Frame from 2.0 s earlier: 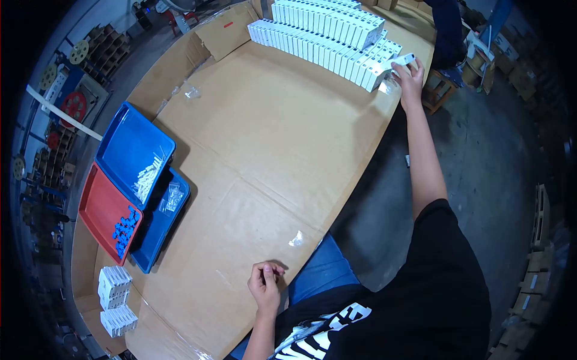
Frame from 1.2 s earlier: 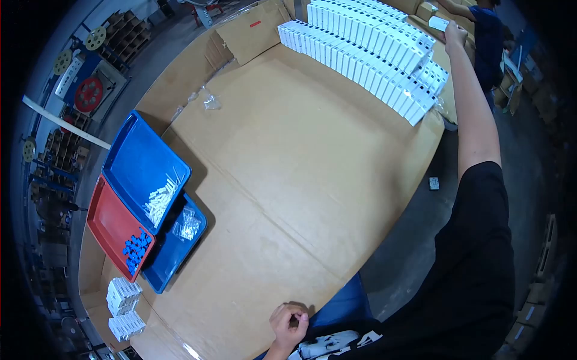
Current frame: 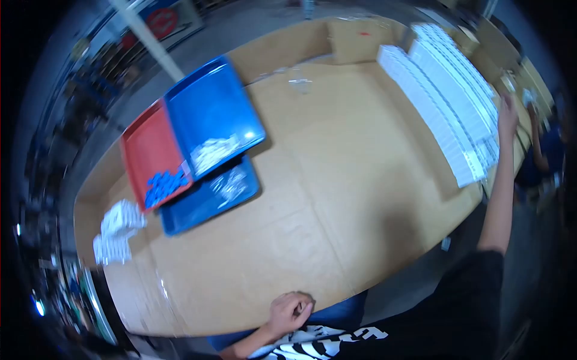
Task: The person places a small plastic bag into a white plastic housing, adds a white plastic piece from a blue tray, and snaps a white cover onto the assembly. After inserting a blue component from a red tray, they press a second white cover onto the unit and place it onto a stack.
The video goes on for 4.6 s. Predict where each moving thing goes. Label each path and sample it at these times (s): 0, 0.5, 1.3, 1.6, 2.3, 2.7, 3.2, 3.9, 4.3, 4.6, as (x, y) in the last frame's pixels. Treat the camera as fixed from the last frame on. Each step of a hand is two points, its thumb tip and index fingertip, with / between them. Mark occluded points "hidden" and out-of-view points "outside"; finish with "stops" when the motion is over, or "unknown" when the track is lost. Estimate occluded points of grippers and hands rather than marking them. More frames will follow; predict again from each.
small white box: (124, 214) (124, 214) (124, 214) (121, 212) (97, 225) (161, 300) (223, 322) (229, 333) (229, 328) (227, 323)
left hand: (311, 304)/(307, 304) (285, 313)/(287, 302) (159, 301)/(149, 291) (161, 300)/(152, 289) (160, 303)/(149, 293) (158, 312)/(147, 303) (198, 345)/(211, 330) (205, 348)/(227, 335) (208, 342)/(228, 330) (206, 334)/(226, 323)
right hand: (502, 96)/(503, 92) (321, 303)/(317, 297) (104, 225)/(101, 212) (109, 235)/(102, 219) (98, 253)/(81, 230) (164, 328)/(137, 324) (225, 346)/(197, 337) outside/(206, 340) outside/(212, 336) (218, 357)/(209, 329)

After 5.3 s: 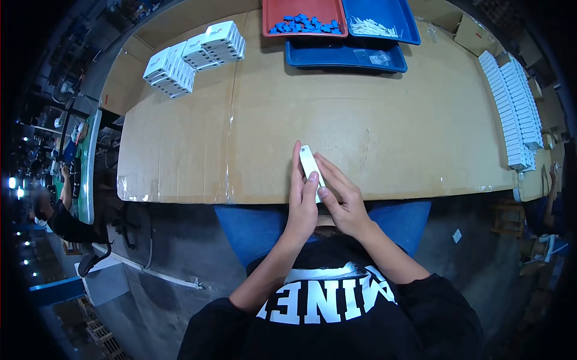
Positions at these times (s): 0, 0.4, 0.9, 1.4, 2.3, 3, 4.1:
small white box: (311, 169) (305, 172) (302, 177) (311, 180) (305, 187) (312, 163) (320, 88)
left hand: (312, 172)/(299, 146) (300, 180)/(295, 150) (297, 181)/(292, 151) (314, 210)/(297, 153) (296, 204)/(301, 158) (284, 148)/(312, 132) (326, 99)/(326, 87)
right hand: (318, 192)/(318, 161) (314, 198)/(312, 169) (321, 191)/(313, 166) (314, 190)/(314, 165) (315, 193)/(310, 163) (315, 190)/(317, 137) (332, 88)/(326, 69)

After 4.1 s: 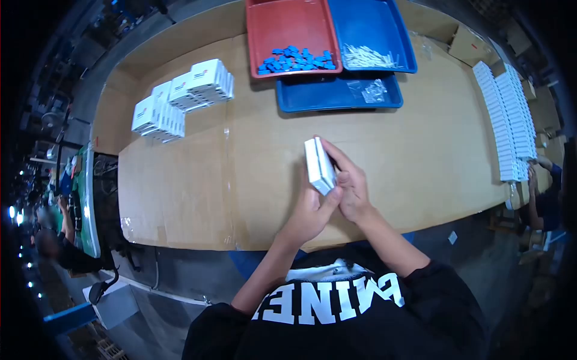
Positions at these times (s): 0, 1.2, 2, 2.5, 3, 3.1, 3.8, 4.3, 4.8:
small white box: (319, 166) (345, 153) (369, 155) (377, 157) (367, 157) (367, 164) (354, 168) (346, 169) (361, 168)
left hand: (325, 180)/(324, 153) (333, 137)/(347, 140) (370, 143)/(353, 125) (367, 149)/(362, 121) (371, 168)/(353, 124) (370, 170)/(354, 128) (378, 187)/(341, 133) (351, 183)/(339, 144) (380, 194)/(344, 134)
right hand: (332, 177)/(324, 141) (360, 177)/(362, 148) (392, 180)/(391, 145) (378, 176)/(380, 139) (373, 187)/(374, 157) (375, 187)/(375, 161) (360, 175)/(354, 155) (353, 179)/(343, 157) (375, 171)/(350, 160)

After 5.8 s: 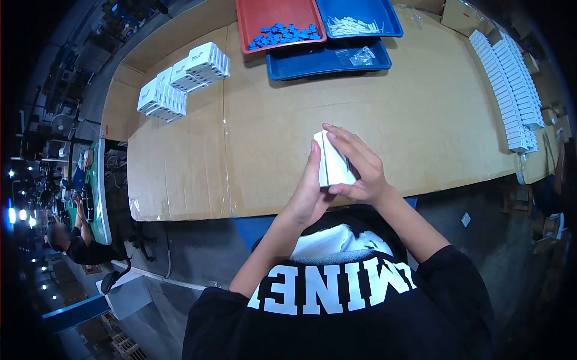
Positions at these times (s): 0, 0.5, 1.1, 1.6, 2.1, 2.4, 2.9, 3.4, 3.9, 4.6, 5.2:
small white box: (333, 160) (315, 196) (314, 204) (319, 183) (311, 190) (304, 192) (308, 195) (297, 201) (294, 205) (301, 209) (305, 198)
left hand: (313, 144)/(342, 146) (295, 190)/(316, 169) (302, 197)/(322, 189) (312, 174)/(325, 171) (302, 182)/(317, 175) (301, 197)/(291, 161) (288, 206)/(301, 164) (283, 228)/(284, 171) (280, 229)/(272, 171) (311, 237)/(288, 182) (313, 231)/(286, 171)
right hand: (323, 197)/(328, 139) (333, 217)/(328, 185) (326, 229)/(326, 202) (330, 203)/(329, 177) (324, 207)/(321, 183) (327, 197)/(324, 174) (312, 224)/(314, 181) (306, 226)/(307, 195) (323, 215)/(305, 189) (305, 221)/(304, 188) (314, 206)/(310, 181)

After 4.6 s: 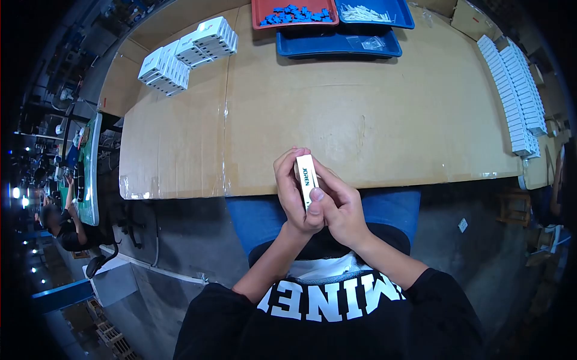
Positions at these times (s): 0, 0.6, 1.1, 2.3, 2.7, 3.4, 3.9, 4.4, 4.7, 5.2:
small white box: (307, 178) (310, 168) (326, 178) (321, 162) (326, 169) (335, 166) (319, 157) (308, 162) (309, 163) (315, 165)
left hand: (318, 209)/(293, 149) (320, 203)/(291, 138) (301, 155)/(335, 156) (310, 153)/(328, 152) (322, 158)/(336, 165) (344, 191)/(319, 134) (307, 157)/(308, 132) (296, 170)/(300, 134) (299, 171)/(297, 134) (338, 184)/(302, 131)
right hand: (310, 193)/(310, 157) (320, 178)/(317, 153) (318, 206)/(321, 155) (330, 188)/(331, 157) (337, 189)/(338, 164) (357, 163)/(341, 153) (320, 186)/(328, 153) (320, 186)/(321, 157) (321, 184)/(319, 155) (318, 171)/(319, 150)

